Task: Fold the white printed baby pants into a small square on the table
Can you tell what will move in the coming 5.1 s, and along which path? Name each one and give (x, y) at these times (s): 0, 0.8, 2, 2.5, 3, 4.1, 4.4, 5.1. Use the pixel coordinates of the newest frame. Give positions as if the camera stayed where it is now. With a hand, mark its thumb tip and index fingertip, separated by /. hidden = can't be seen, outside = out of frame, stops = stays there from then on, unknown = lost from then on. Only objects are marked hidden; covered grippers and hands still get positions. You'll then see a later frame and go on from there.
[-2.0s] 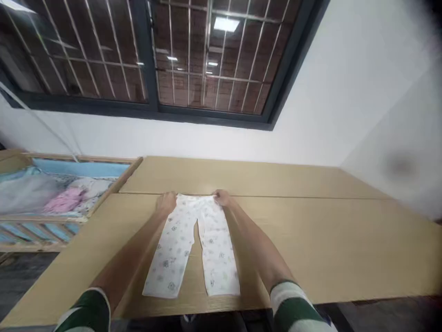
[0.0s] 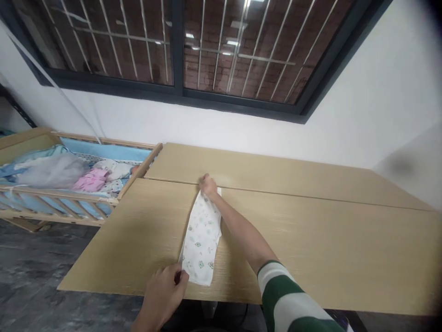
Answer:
white printed baby pants: (202, 238) (203, 230) (219, 258) (215, 228) (217, 224) (218, 220) (216, 213) (216, 208)
left hand: (180, 270)/(180, 285) (194, 297)/(194, 276) unknown
right hand: (202, 185)/(202, 180) (186, 250)/(177, 233) (237, 304)/(229, 301) (226, 209)/(226, 208) (210, 258)/(197, 239) (230, 240)/(223, 229) (227, 211)/(225, 212) (215, 221)/(212, 204)

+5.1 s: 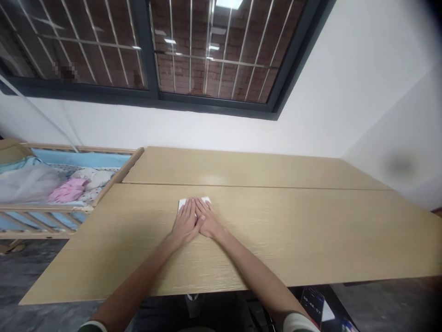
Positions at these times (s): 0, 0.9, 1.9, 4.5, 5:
white printed baby pants: (194, 205) (196, 205) (192, 211) hidden (68, 315)
left hand: (201, 215)/(194, 199) (189, 212)/(191, 203) (205, 244)/(199, 235) unknown
right hand: (194, 217)/(190, 201) (205, 211)/(200, 199) (181, 236)/(171, 224) unknown

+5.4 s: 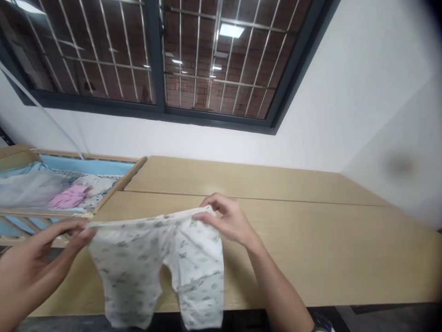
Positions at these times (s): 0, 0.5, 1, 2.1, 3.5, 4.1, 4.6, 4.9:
white printed baby pants: (164, 258) (193, 247) (193, 241) (178, 236) (179, 242) (177, 236) (187, 247) (192, 237)
right hand: (196, 216)/(200, 210) (217, 198)/(217, 199) (215, 199)/(215, 199) (190, 188)/(192, 184) (179, 201)/(176, 194) (181, 304)/(176, 278) (199, 288)/(197, 288) (199, 217)/(200, 212)

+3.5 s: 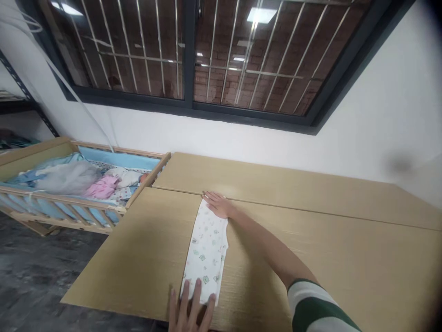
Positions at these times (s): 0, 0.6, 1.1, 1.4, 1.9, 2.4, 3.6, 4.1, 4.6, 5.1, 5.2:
white printed baby pants: (207, 249) (212, 248) (237, 274) (234, 255) (242, 251) (242, 251) (226, 231) (223, 226) stops
left hand: (206, 313)/(212, 295) (198, 310)/(202, 295) (211, 300)/(219, 291) (213, 219)/(214, 216) (227, 286)/(222, 266) (228, 294)/(225, 268) (212, 229)/(206, 216) (214, 226)/(211, 212) (223, 240)/(215, 218) (213, 237)/(215, 222) (210, 233)/(216, 223)
right hand: (205, 204)/(201, 196) (219, 326)/(209, 293) (242, 315)/(239, 314) (230, 226)/(231, 220) (216, 261)/(207, 240) (215, 232)/(208, 219) (233, 229)/(231, 229) (229, 226)/(232, 210) (222, 234)/(220, 216) (228, 240)/(225, 217) (231, 235)/(226, 218)

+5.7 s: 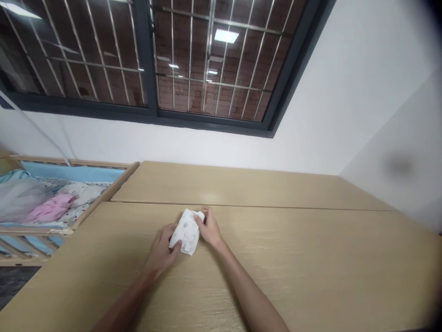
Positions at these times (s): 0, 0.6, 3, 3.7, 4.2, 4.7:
white printed baby pants: (186, 231) (188, 228) hidden outside (184, 283) (187, 256)
left hand: (178, 237)/(177, 227) (198, 265)/(195, 248) unknown
right hand: (197, 215)/(200, 208) (178, 254)/(166, 239) unknown

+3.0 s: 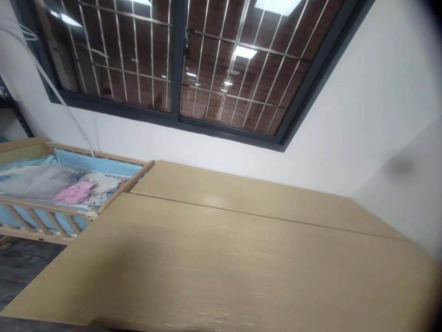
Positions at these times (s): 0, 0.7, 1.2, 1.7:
white printed baby pants: hidden outside (198, 271) (193, 252)

